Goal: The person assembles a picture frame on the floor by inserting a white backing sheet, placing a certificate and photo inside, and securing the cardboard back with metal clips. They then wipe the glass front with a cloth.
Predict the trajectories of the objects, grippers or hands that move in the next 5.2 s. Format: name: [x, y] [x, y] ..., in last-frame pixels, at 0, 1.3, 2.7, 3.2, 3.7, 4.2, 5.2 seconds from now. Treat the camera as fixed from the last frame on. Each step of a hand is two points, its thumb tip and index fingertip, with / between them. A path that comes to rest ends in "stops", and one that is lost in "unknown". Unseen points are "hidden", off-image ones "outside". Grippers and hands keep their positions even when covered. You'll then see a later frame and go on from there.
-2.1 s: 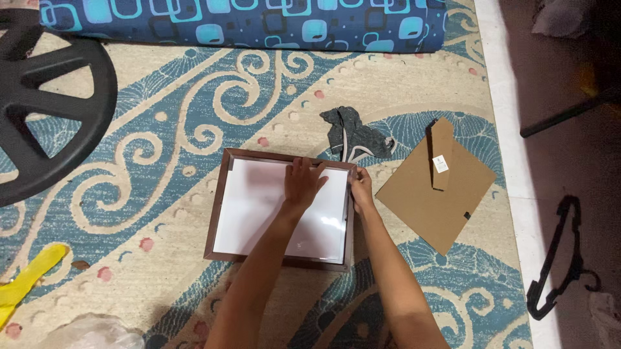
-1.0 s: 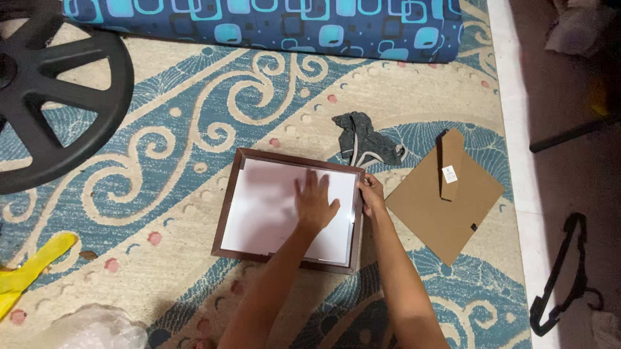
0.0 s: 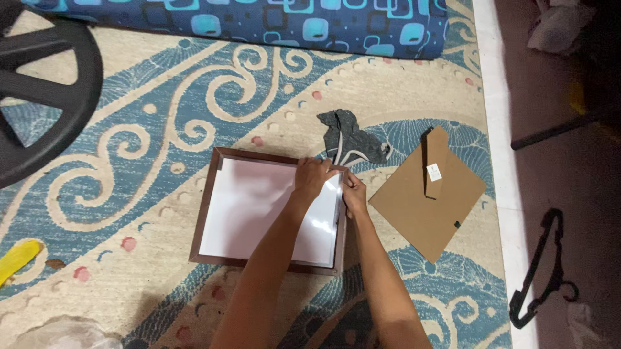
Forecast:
certificate sheet with white back: [270, 212] [265, 210] [265, 209] [271, 203] [270, 204] [272, 206] [305, 208]
left hand: [337, 171]/[327, 168] [322, 166]/[312, 164] [293, 163]/[280, 147] [204, 177]/[195, 172] [209, 180]/[197, 172] [208, 179]/[196, 170] [224, 187]/[201, 169]
right hand: [338, 183]/[341, 169] [330, 216]/[340, 173] [326, 191]/[326, 195] [315, 184]/[318, 171] [317, 188]/[320, 178] [321, 191]/[322, 179] [352, 191]/[354, 176]

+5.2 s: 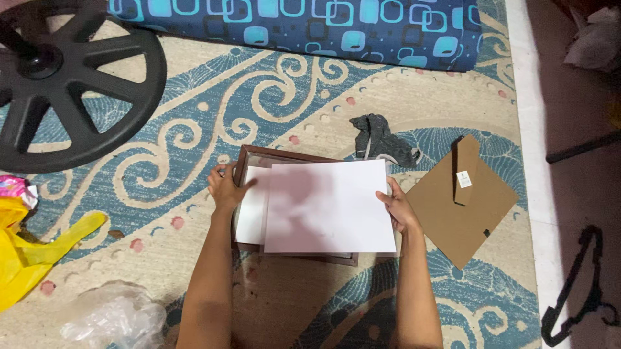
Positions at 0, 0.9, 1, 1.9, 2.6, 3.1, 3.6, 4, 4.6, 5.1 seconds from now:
certificate sheet with white back: [329, 207] [318, 202] [317, 203] [296, 204] [302, 204] [368, 204] [375, 129] [340, 119] [340, 118] [345, 106]
left hand: [255, 182]/[236, 164] [258, 236]/[260, 198] [258, 235]/[259, 197] [246, 190]/[240, 174] [260, 175]/[260, 162] [302, 170]/[305, 159] [303, 173]/[306, 159] [304, 171]/[302, 161] [305, 167]/[307, 157] [308, 165]/[311, 156]
right hand: [376, 193]/[378, 178] [365, 191]/[367, 178] [364, 191]/[366, 179] [345, 192]/[357, 183] [346, 195]/[355, 177] [412, 183]/[413, 168] [420, 158]/[423, 151] [323, 171]/[335, 140] [325, 162]/[326, 135] [328, 150]/[343, 127]

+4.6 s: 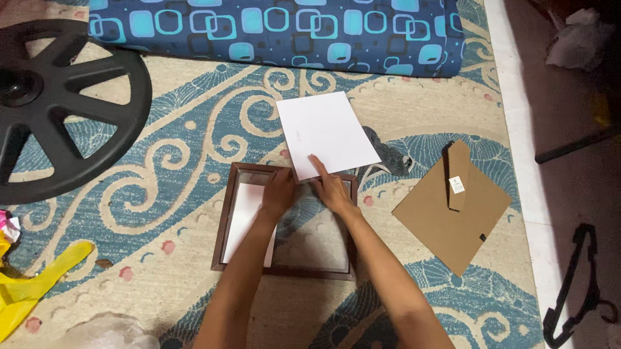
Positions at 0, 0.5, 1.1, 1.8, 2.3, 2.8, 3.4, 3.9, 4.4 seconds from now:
certificate sheet with white back: [327, 136] [331, 123] [329, 124] [329, 124] [329, 124] [329, 124] [329, 124] [330, 124] [305, 167]
left hand: [295, 186]/[296, 175] [298, 183]/[301, 174] [297, 181]/[296, 179] [295, 180]/[296, 179] [291, 187]/[296, 182] [293, 186]/[294, 183] [290, 189]/[287, 171] [289, 187]/[279, 167] [206, 161]/[225, 160]
right hand: [314, 180]/[314, 154] [317, 167]/[331, 144] [310, 184]/[306, 176] [312, 189]/[304, 180] [311, 190]/[305, 185] [316, 201]/[307, 185] [320, 200]/[312, 188] [346, 158]/[354, 150] [362, 196]/[366, 177]

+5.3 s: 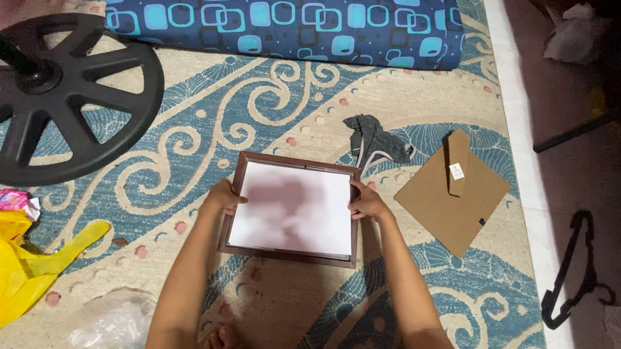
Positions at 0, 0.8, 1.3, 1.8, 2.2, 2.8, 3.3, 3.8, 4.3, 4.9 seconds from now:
left hand: [247, 201]/[232, 192] [242, 198]/[245, 179] [244, 204]/[222, 185] [280, 234]/[275, 204] [228, 211]/[222, 204] [237, 218]/[226, 208] [230, 233]/[229, 206] [229, 216]/[222, 199] [251, 246]/[228, 222] [237, 218]/[235, 207]
right hand: [348, 208]/[352, 182] [346, 207]/[349, 180] [346, 213]/[356, 185] [342, 213]/[354, 186] [338, 200]/[352, 171] [244, 239]/[237, 210] [251, 214]/[234, 206] [288, 188]/[293, 174] [297, 202]/[309, 183] [285, 207]/[292, 187]

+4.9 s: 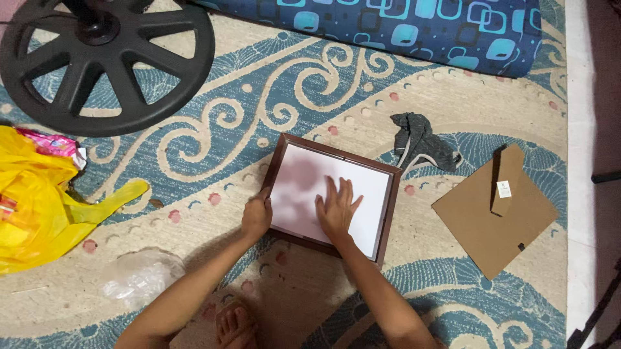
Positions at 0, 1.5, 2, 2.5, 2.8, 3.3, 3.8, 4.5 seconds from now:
brown wooden picture frame: [330, 200] [331, 200] [331, 201] [330, 189] [335, 183] [329, 183] stops
certificate sheet with white back: [329, 200] [332, 201] [332, 202] [329, 189] [336, 184] [330, 184] [326, 178] [329, 178]
left hand: [268, 200]/[267, 188] [273, 214]/[269, 188] [273, 216]/[272, 198] [264, 210]/[268, 189] [270, 203]/[277, 187] [308, 245]/[328, 204] [326, 226]/[342, 208] [333, 206]/[340, 187]
right hand: [317, 197]/[328, 177] [292, 202]/[277, 186] [289, 205]/[277, 191] [306, 231]/[294, 194] [309, 224]/[306, 181] [321, 211]/[331, 175] [341, 228]/[342, 181] [344, 177]/[351, 155]

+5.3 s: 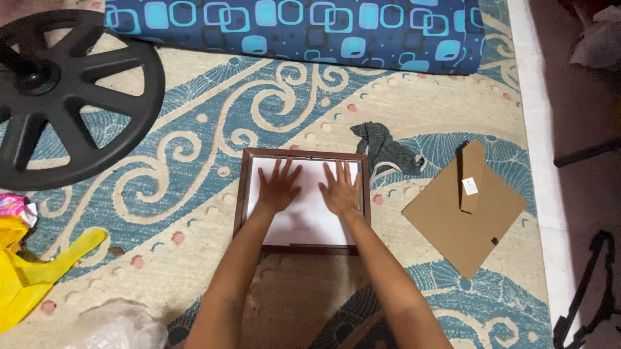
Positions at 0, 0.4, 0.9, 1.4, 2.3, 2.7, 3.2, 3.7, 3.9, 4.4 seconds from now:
brown wooden picture frame: [303, 201] [302, 200] [302, 199] [303, 200] [306, 192] [308, 188] [323, 172] [317, 181] [320, 181] [323, 182]
certificate sheet with white back: [303, 201] [302, 200] [302, 200] [303, 200] [306, 192] [307, 188] [321, 172] [315, 180] [318, 180] [321, 183]
small family photo: hidden hidden hidden hidden hidden hidden [366, 203] [364, 185] [365, 191] [363, 192]
left hand: [300, 189]/[298, 166] [306, 192]/[299, 167] [312, 196]/[305, 172] [313, 197]/[306, 173] [274, 202]/[252, 178] [320, 195]/[313, 187] [277, 159]/[281, 139] [246, 191]/[255, 165] [251, 187]/[255, 161] [259, 168]/[263, 171]
right hand: [319, 184]/[326, 162] [319, 186]/[326, 164] [321, 186]/[327, 164] [320, 185]/[327, 165] [356, 197]/[379, 179] [356, 180]/[366, 165] [338, 160]/[309, 152] [398, 172]/[378, 175] [391, 171]/[376, 171] [391, 173]/[380, 173]

